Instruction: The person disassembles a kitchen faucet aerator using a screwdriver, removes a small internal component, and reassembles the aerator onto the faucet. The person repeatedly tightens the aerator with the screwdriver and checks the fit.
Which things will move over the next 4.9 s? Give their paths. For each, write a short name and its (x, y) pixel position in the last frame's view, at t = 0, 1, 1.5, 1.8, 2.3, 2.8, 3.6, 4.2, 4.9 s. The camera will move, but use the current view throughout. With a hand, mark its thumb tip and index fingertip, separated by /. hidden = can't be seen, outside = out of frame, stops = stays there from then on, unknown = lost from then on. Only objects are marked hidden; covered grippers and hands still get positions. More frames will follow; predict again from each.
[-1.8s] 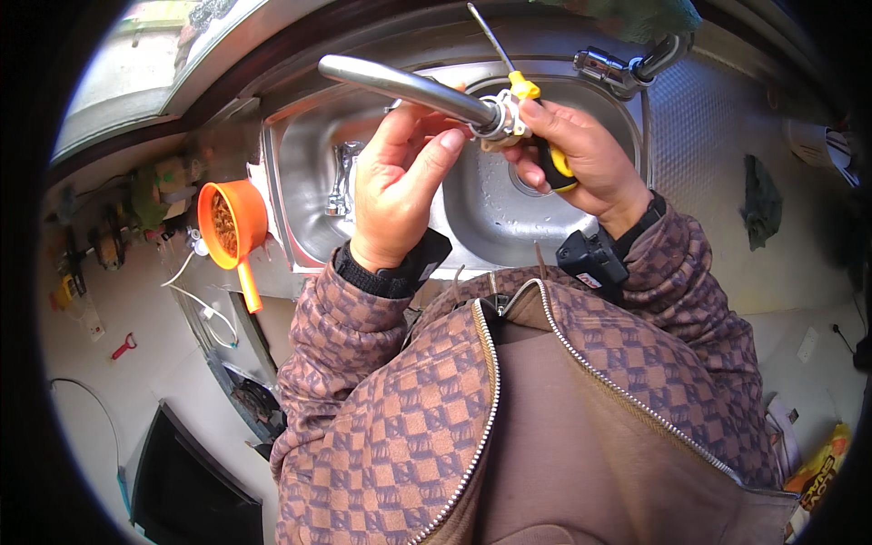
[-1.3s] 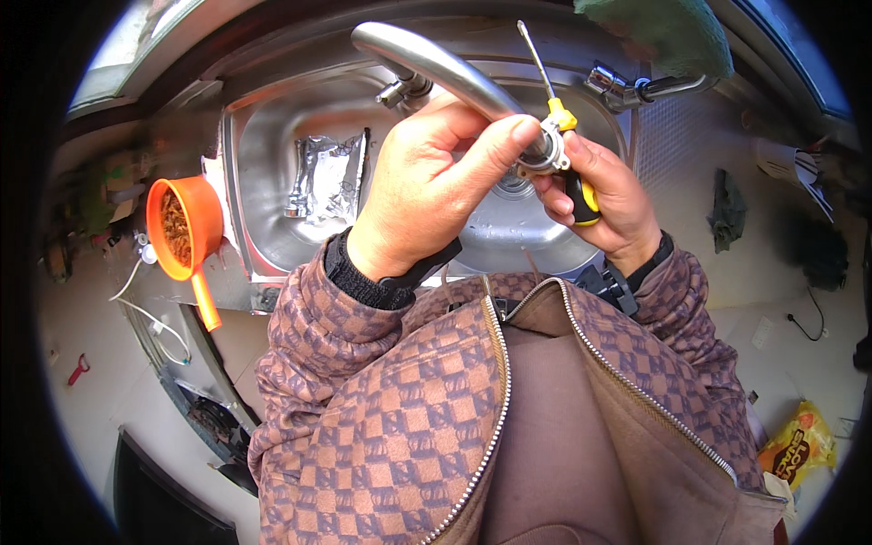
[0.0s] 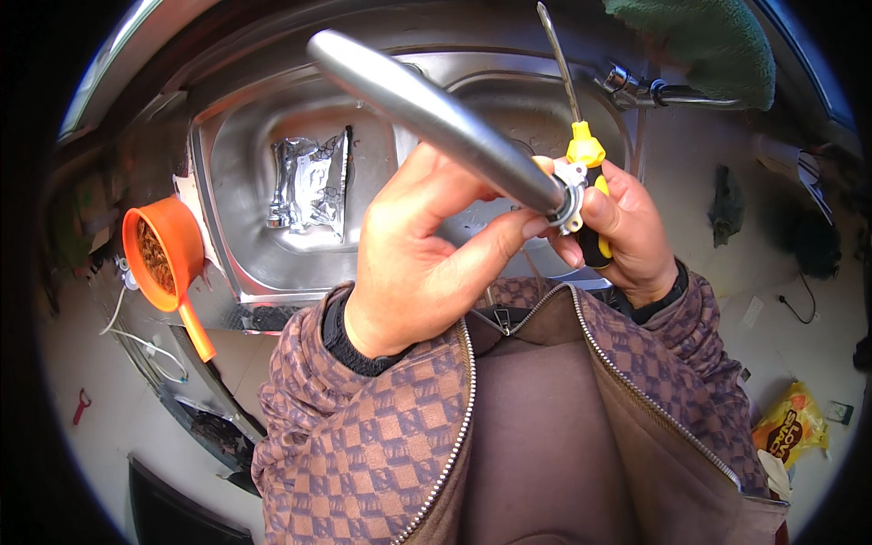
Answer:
yellow and black screwdriver: (585, 144) (580, 138) (713, 202) (711, 170) (698, 166) (705, 160) (702, 162) (702, 163) (710, 163)
white ring-shaped faucet aerator: (571, 199) (538, 178) (534, 164) stops
left hand: (525, 223)/(536, 183) (575, 222)/(532, 125) (575, 204)/(540, 111) (574, 205)/(532, 112) stops
right hand: (586, 189)/(548, 179) (569, 188)/(546, 171) (730, 231)/(740, 197) (734, 199)/(745, 161) (725, 190)/(730, 151) (737, 181)/(739, 146) (735, 182)/(737, 149) (743, 187)/(750, 155) (759, 188)/(762, 156)

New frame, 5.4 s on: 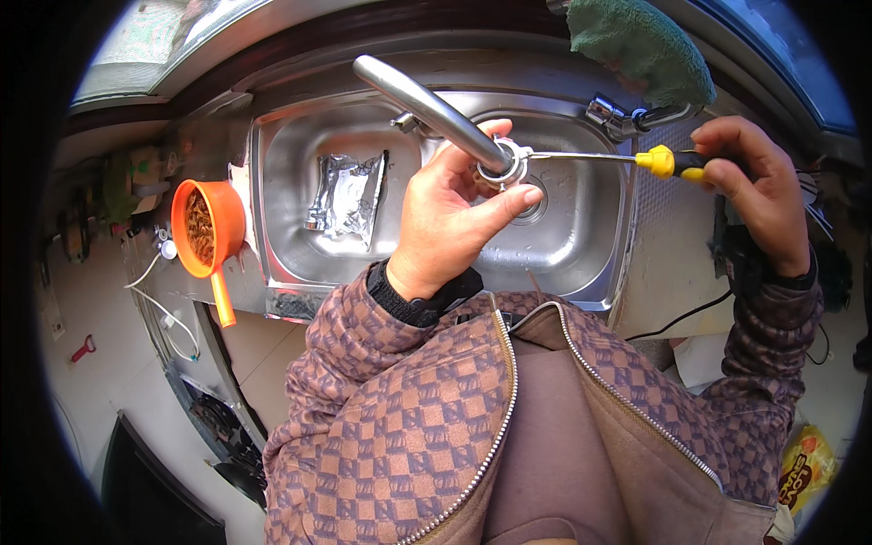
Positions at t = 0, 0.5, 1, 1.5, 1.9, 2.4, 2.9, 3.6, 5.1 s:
yellow and black screwdriver: (651, 161) (651, 159) (666, 190) (588, 286) (580, 290) (590, 296) (596, 289) (592, 290) (585, 296)
white ring-shaped faucet aerator: (504, 163) (502, 163) (515, 165) (530, 166) (529, 168) (530, 169) (531, 168) (528, 166) (535, 169)
left hand: (534, 199)/(509, 128) (536, 196)/(508, 127) (526, 179)/(520, 127) (510, 136)/(538, 141) (513, 140)/(533, 143) (516, 140)/(539, 136) (516, 140)/(538, 138) (519, 140)/(541, 137) (529, 155)/(547, 142)
right hand: (706, 171)/(704, 138) (705, 171)/(703, 149) (713, 238)/(712, 210) (593, 343)/(601, 322) (581, 346)/(594, 324) (601, 351)/(626, 327) (608, 348)/(632, 324) (602, 346)/(626, 324) (582, 338)/(601, 318)

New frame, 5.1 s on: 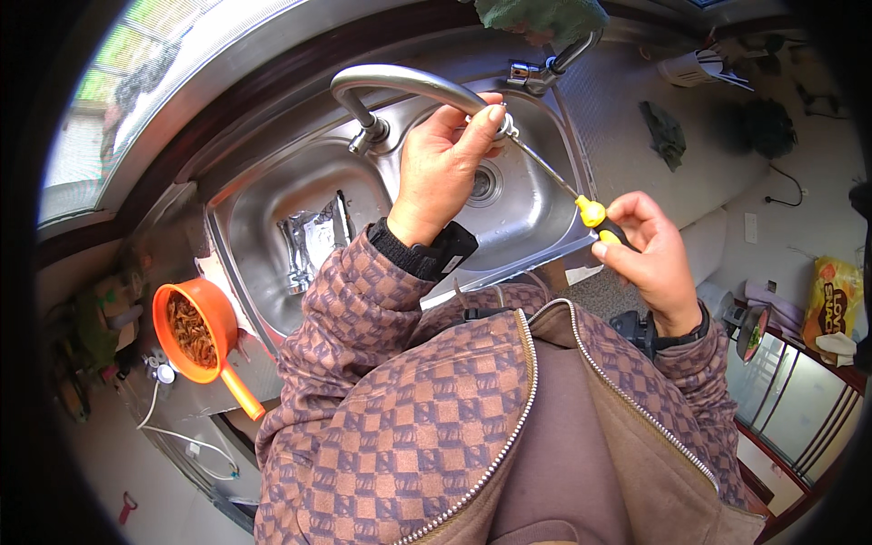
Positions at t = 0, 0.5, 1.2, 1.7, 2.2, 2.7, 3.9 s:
yellow and black screwdriver: (587, 208) (587, 207) (590, 207) (604, 175) (605, 160) (614, 126) (589, 203)
left hand: (494, 113)/(501, 102) (494, 112)/(500, 101) (502, 148)/(498, 100) (503, 148)/(485, 111) (495, 145)/(486, 90) (491, 155)/(496, 104) (497, 129)/(490, 103)
right hand: (603, 242)/(608, 221) (600, 240)/(604, 216) (600, 247)/(604, 217) (623, 207)/(622, 180) (628, 186)/(623, 158) (639, 137)/(627, 120) (602, 240)/(608, 211)

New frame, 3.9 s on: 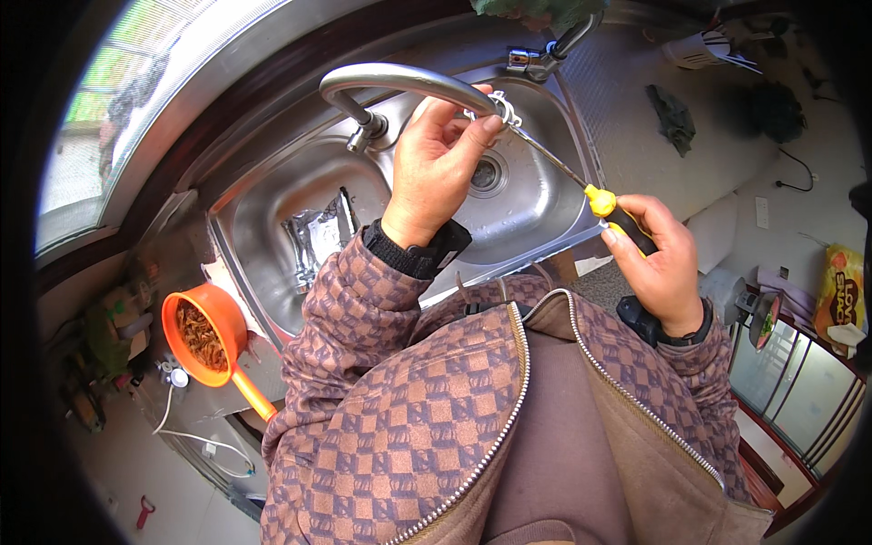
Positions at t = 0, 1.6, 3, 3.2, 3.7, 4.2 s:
yellow and black screwdriver: (597, 198) (607, 179) (600, 213) (594, 207) (596, 193) (598, 199)
left hand: (496, 123)/(489, 94) (498, 132)/(489, 94) (493, 143)/(488, 87) (490, 143)/(489, 91) (499, 146)/(497, 87) (518, 137)/(501, 89)
right hand: (610, 236)/(617, 206) (626, 213)/(634, 183) (617, 244)/(604, 223) (611, 240)/(598, 217) (610, 226)/(599, 202) (609, 236)/(611, 201)

